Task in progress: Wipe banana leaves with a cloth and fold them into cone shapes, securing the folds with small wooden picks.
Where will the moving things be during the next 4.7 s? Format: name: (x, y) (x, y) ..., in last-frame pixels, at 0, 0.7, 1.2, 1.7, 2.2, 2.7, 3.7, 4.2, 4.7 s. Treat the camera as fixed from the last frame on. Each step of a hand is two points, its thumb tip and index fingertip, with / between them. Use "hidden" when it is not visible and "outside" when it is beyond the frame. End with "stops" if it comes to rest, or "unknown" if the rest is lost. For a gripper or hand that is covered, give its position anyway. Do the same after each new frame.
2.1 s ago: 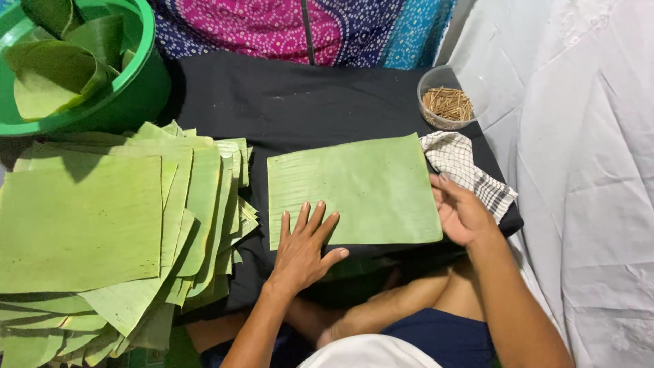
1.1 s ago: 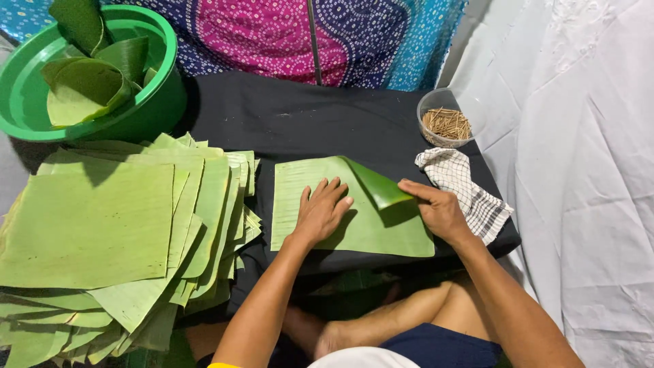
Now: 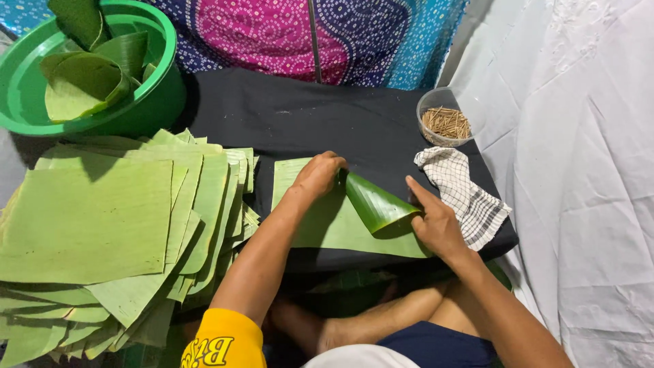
green banana leaf: (354, 210) (354, 212) (347, 215) (350, 200) (356, 173) (362, 171) (363, 180) (378, 155) (379, 162)
left hand: (335, 170)/(346, 169) (337, 166)/(342, 164) (326, 194)/(333, 174) (333, 193)/(334, 180) (343, 182)/(326, 161) (334, 176)/(309, 154) (343, 190)/(340, 173) (360, 206)/(353, 165) (360, 208)/(347, 187)
right hand: (422, 217)/(409, 184) (419, 191)/(403, 181) (407, 196)/(391, 194) (431, 187)/(440, 164) (365, 229)/(379, 183) (356, 227)/(370, 219) (375, 218)/(371, 197) (376, 197)/(378, 181) (364, 193)/(375, 188)

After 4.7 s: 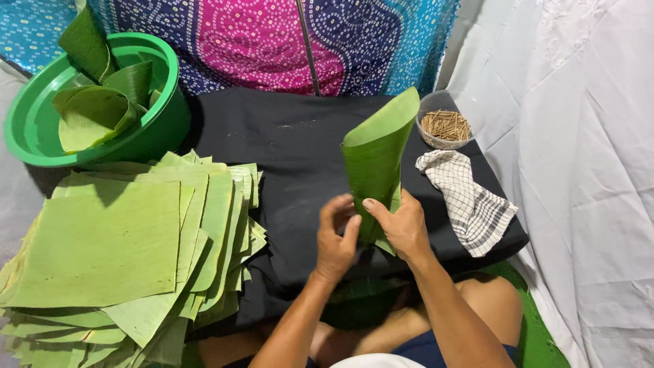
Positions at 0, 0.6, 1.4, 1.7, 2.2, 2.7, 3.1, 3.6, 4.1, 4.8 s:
green banana leaf: (376, 172) (336, 178) (317, 179) (321, 179) (333, 196) (338, 217) (330, 219) (334, 220) (332, 216) (331, 222)
left hand: (360, 219)/(346, 198) (349, 206)/(308, 182) (338, 199)/(314, 190) (346, 200)/(328, 194) (324, 199)/(313, 196) (337, 197)/(332, 201) (329, 204)/(325, 201) (330, 223)/(323, 204) (331, 230)/(333, 216) (327, 225)/(322, 209)
right hand: (363, 204)/(373, 198) (356, 231)/(362, 195) (352, 240)/(364, 199) (347, 236)/(362, 202) (373, 233)/(373, 221) (372, 221)/(353, 195) (363, 226)/(346, 204) (366, 222)/(347, 202) (345, 240)/(345, 204) (354, 228)/(345, 212)

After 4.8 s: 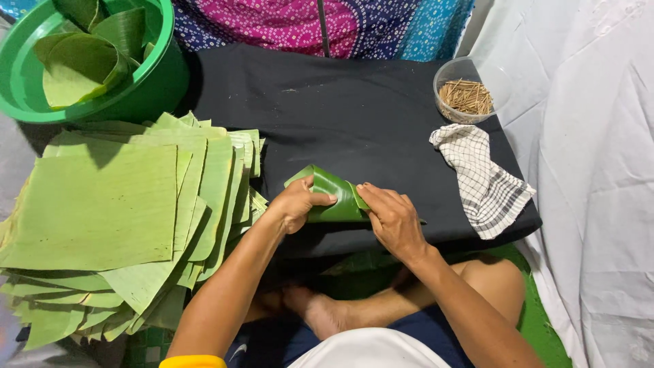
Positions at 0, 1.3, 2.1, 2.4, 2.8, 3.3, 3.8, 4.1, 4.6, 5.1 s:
left hand: (335, 200)/(331, 183) (340, 199)/(334, 188) (336, 205)/(329, 194) (334, 202)/(329, 196) (337, 200)/(333, 198) (337, 198)/(333, 195) (343, 191)/(338, 189) (345, 189)/(340, 188) (351, 195)/(343, 190) (345, 192)/(333, 186)
right hand: (365, 206)/(356, 189) (363, 197)/(353, 178) (362, 205)/(350, 185) (362, 209)/(349, 193) (364, 207)/(352, 190) (354, 212)/(350, 198) stops

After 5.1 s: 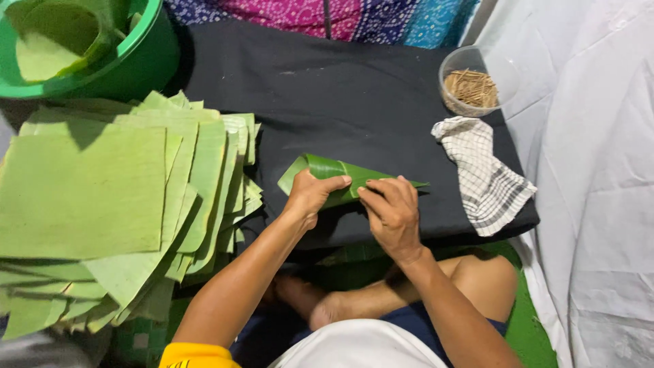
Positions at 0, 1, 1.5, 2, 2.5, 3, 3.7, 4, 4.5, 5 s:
green banana leaf: (343, 182) (404, 145) (403, 148) (404, 151) (400, 153) (399, 157) (397, 161) (395, 158) (368, 154) (342, 173)
small wooden pick: hidden hidden hidden hidden hidden hidden hidden hidden (404, 162) (362, 181)
left hand: (348, 182)/(336, 174) (415, 155)/(402, 141) (412, 159)/(401, 147) (413, 161)/(402, 150) (408, 163)/(398, 151) (407, 167)/(397, 154) (404, 170)/(395, 159) (404, 165)/(392, 154) (386, 161)/(373, 151) (347, 179)/(331, 172)
right hand: (361, 196)/(358, 191) (478, 96)/(473, 92) (460, 118)/(462, 115) (468, 98)/(468, 94) (477, 93)/(468, 85) (457, 118)/(461, 113) (456, 104)/(451, 105) (464, 100)/(461, 94) (409, 166)/(409, 157) (365, 187)/(364, 182)

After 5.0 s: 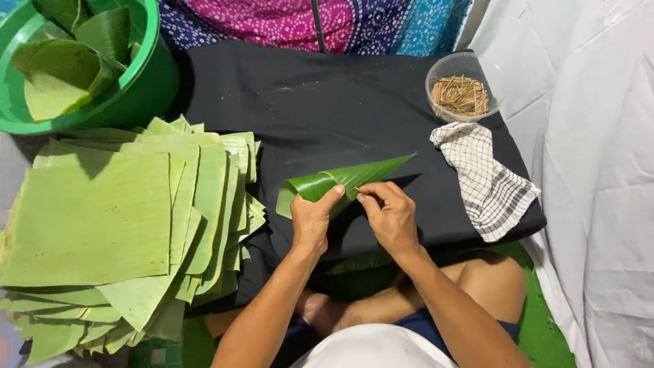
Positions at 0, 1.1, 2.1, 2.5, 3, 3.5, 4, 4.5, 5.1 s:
green banana leaf: (338, 183) (323, 187) (324, 190) (322, 192) (326, 196) (336, 190) (347, 193) stops
small wooden pick: (358, 190) (344, 200) (347, 203) (348, 206) (348, 209) (350, 205) stops
left hand: (343, 188)/(328, 182) (334, 200)/(316, 188) (338, 204)/(323, 195) (341, 207)/(325, 199) (345, 210)/(332, 199) (338, 196)/(326, 190) (346, 201)/(336, 193) (346, 203)/(337, 193) (342, 199)/(333, 191)
right hand: (361, 196)/(360, 191) (351, 207)/(347, 201) (353, 212)/(351, 208) (353, 212)/(350, 208) (352, 208)/(351, 205) (354, 207)/(351, 203) (361, 208)/(361, 203) stops

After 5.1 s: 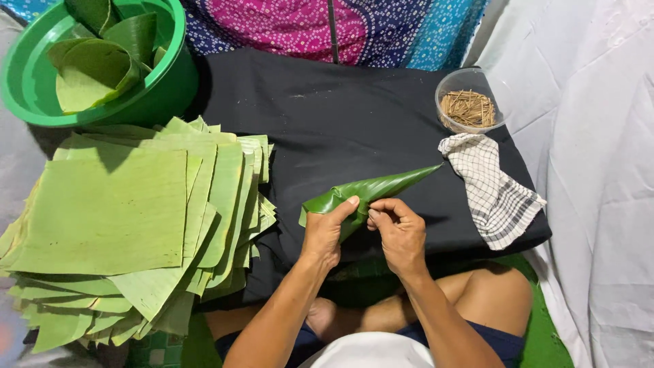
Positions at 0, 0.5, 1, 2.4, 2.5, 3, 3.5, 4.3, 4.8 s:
green banana leaf: (360, 195) (358, 196) (345, 197) (338, 191) (345, 191) (359, 186) (347, 183) (346, 200) (362, 226)
left hand: (357, 202)/(347, 194) (359, 203)/(347, 195) (351, 205)/(346, 190) (329, 191)/(310, 148) (336, 197)/(321, 149) (327, 185)/(340, 150) (342, 214)/(360, 202) (337, 214)/(345, 204) (347, 251)/(358, 244)
right hand: (372, 211)/(372, 207) (372, 210)/(378, 206) (386, 232)/(383, 209) (379, 226)/(372, 192) (370, 226)/(369, 188) (390, 204)/(383, 155) (381, 201)/(366, 192) (428, 262)/(363, 185) (354, 186)/(348, 174)

